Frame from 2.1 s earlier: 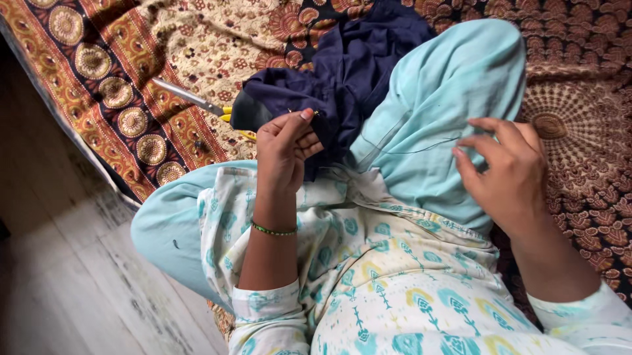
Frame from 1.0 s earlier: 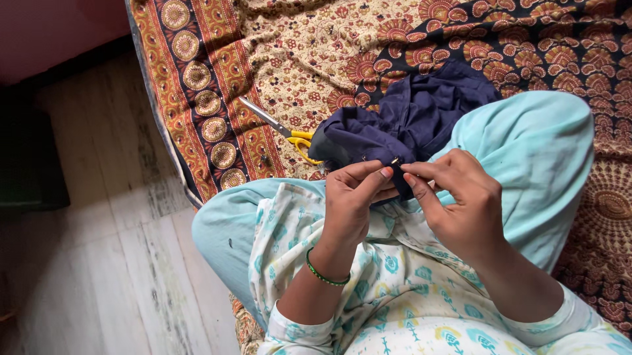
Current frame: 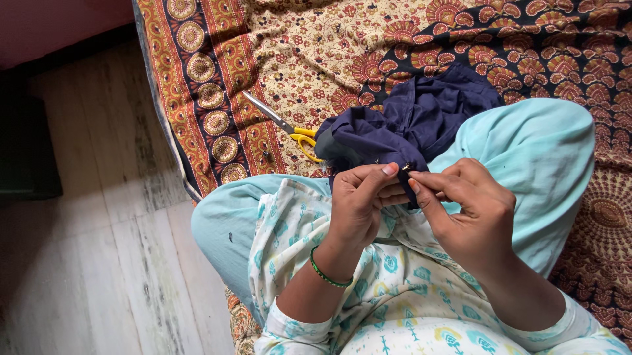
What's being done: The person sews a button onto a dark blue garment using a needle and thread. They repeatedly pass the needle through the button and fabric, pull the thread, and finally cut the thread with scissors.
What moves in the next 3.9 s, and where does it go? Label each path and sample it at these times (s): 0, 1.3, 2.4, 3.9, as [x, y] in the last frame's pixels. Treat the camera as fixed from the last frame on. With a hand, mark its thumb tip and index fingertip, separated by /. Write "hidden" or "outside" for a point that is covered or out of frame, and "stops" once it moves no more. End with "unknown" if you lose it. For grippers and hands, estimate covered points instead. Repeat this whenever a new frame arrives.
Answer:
dark blue garment: [407, 123] [407, 127] [387, 131] [386, 124]
sewing needle with dark thread: [408, 176] [408, 183] [400, 175] [401, 160]
left hand: [387, 168]/[399, 172] [380, 166]/[391, 167] [383, 172]/[387, 175] [385, 180]/[386, 166]
right hand: [416, 185]/[417, 171] [418, 196]/[420, 174] [412, 167]/[419, 161] [405, 157]/[408, 153]

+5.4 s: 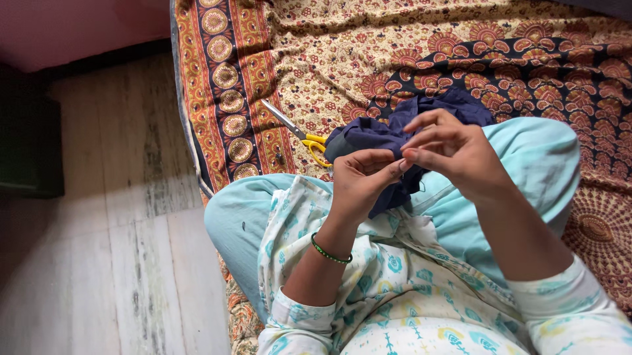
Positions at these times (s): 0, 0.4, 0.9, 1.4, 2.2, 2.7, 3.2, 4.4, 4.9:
dark blue garment: [400, 128] [403, 140] [414, 131] [415, 138] [408, 126] [406, 117] stops
sewing needle with dark thread: [405, 158] [425, 69] [443, 59] [396, 120] [410, 102] [382, 147] [392, 164] [384, 149] [387, 160]
left hand: [399, 164]/[398, 156] [401, 154]/[397, 150] [393, 170]/[390, 160] [390, 163]/[384, 156] [384, 156]/[384, 146] [363, 136]/[367, 137] [352, 135]/[354, 133] [357, 138]/[355, 134] [368, 141]/[360, 134]
right hand: [413, 156]/[409, 147] [432, 61]/[430, 65] [438, 57]/[448, 54] [405, 121]/[398, 115] [413, 107]/[415, 95] [388, 150]/[391, 145] [407, 165]/[400, 170] [387, 155]/[387, 145] [393, 162]/[391, 157]

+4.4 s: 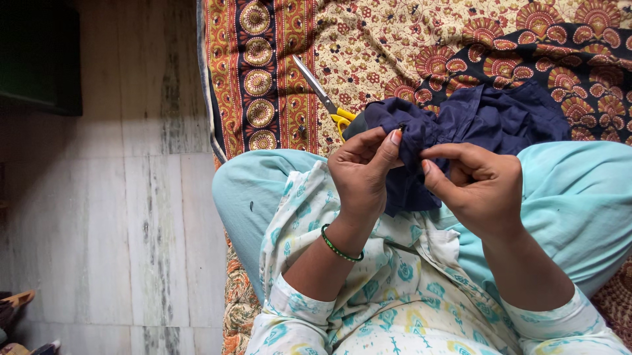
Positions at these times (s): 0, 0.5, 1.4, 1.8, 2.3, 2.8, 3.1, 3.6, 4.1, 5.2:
dark blue garment: [454, 126] [458, 127] [466, 134] [466, 141] [381, 165] [360, 168] stops
sewing needle with dark thread: [423, 161] [422, 172] [433, 184] [460, 183] [352, 227] [344, 238] [348, 237] [350, 235] [336, 233] [344, 247]
left hand: [393, 139]/[391, 131] [404, 147]/[397, 133] [402, 151]/[393, 133] [407, 179]/[396, 129] [306, 235]/[284, 214] [330, 231]/[337, 228] [331, 230]/[338, 228] [335, 233]/[338, 231] [339, 243]/[339, 238] [340, 267]/[342, 262]
right hand: [424, 169]/[427, 155] [429, 177]/[428, 169] [447, 195]/[440, 192] [475, 195]/[461, 189] [365, 229]/[354, 225] [357, 247]/[347, 243] [360, 248]/[352, 244] [365, 237]/[361, 235] [341, 230]/[331, 222] [362, 189]/[356, 170]

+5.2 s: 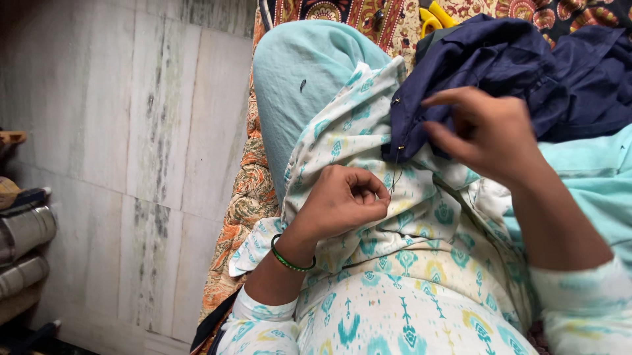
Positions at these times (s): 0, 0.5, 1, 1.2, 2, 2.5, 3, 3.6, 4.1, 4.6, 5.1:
dark blue garment: [518, 79] [550, 74] [603, 93] [619, 103] outside outside [630, 131] [576, 141] [552, 146] [553, 159] [578, 168]
sewing needle with dark thread: [392, 187] [400, 116] [433, 79] [435, 74] [443, 95] [448, 68] [426, 180] [407, 200] [414, 196] [412, 198] [432, 201]
left hand: [381, 208]/[383, 203] [383, 132]/[364, 101] [401, 138]/[370, 88] [409, 144]/[372, 87] [419, 155]/[395, 119] [420, 159]/[382, 111] [412, 156]/[364, 98] [386, 136]/[393, 112] [394, 143]/[395, 123] [393, 160]/[402, 134] [415, 182]/[417, 155]
right hand: [434, 127]/[436, 101] [414, 118]/[403, 108] [437, 79]/[440, 74] [448, 70]/[445, 59] [445, 82]/[449, 68] [459, 68]/outside [434, 169]/[454, 154] [411, 218]/[415, 214] [444, 222]/[405, 205] [413, 216]/[425, 187] [436, 201]/[442, 199]

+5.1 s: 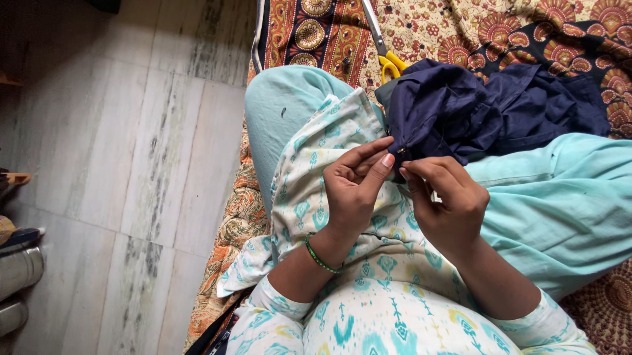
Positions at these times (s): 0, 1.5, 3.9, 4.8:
dark blue garment: [484, 110] [490, 106] [431, 103] [458, 95]
sewing needle with dark thread: [402, 170] hidden hidden [404, 193]
left hand: [389, 160]/[389, 140] [373, 157]/[365, 140] [364, 190]/[377, 165] [383, 175]/[387, 149]
right hand: [405, 170]/[409, 166] [414, 174]/[404, 163] [521, 43]/[527, 43] [416, 203]/[408, 196]

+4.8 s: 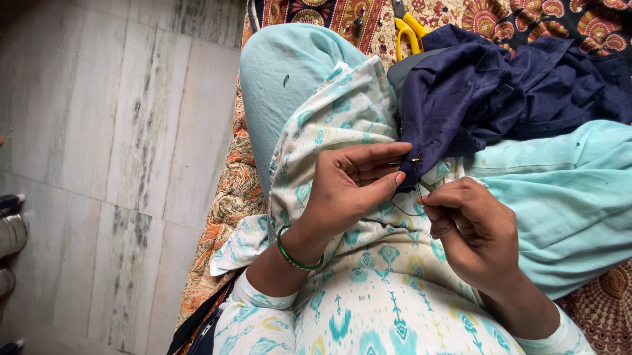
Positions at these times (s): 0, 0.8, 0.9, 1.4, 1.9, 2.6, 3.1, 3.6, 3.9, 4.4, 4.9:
dark blue garment: [499, 91] [497, 95] [497, 96] [499, 94] [502, 91] [475, 79] [444, 58] [446, 47] [448, 49] [455, 57] [466, 61]
yellow-handled scissors: [400, 13] [400, 13] [400, 13] [400, 13] [400, 13] [400, 13] [405, 3] outside [450, 84] [512, 218] [458, 188]
sewing needle with dark thread: [422, 198] [411, 207] [412, 210] [420, 211] [416, 207] hidden hidden hidden hidden hidden hidden
left hand: [400, 178]/[406, 148] [403, 181]/[404, 149] [401, 176]/[401, 146] [401, 176]/[398, 157] [399, 176]/[402, 166] [367, 136]/[369, 132] [346, 111]/[350, 108] [336, 112]/[340, 112] [336, 123]/[341, 121] [339, 132]/[344, 128] [334, 136]/[339, 130]
right hand: [433, 210]/[426, 203] [423, 221]/[415, 213] [422, 224]/[413, 215] [427, 227]/[421, 227] [425, 233]/[414, 212] [419, 25]/[425, 21] [421, 39]/[431, 28] outside [474, 138]/[463, 115] [486, 273]/[481, 233] [465, 236]/[443, 211]

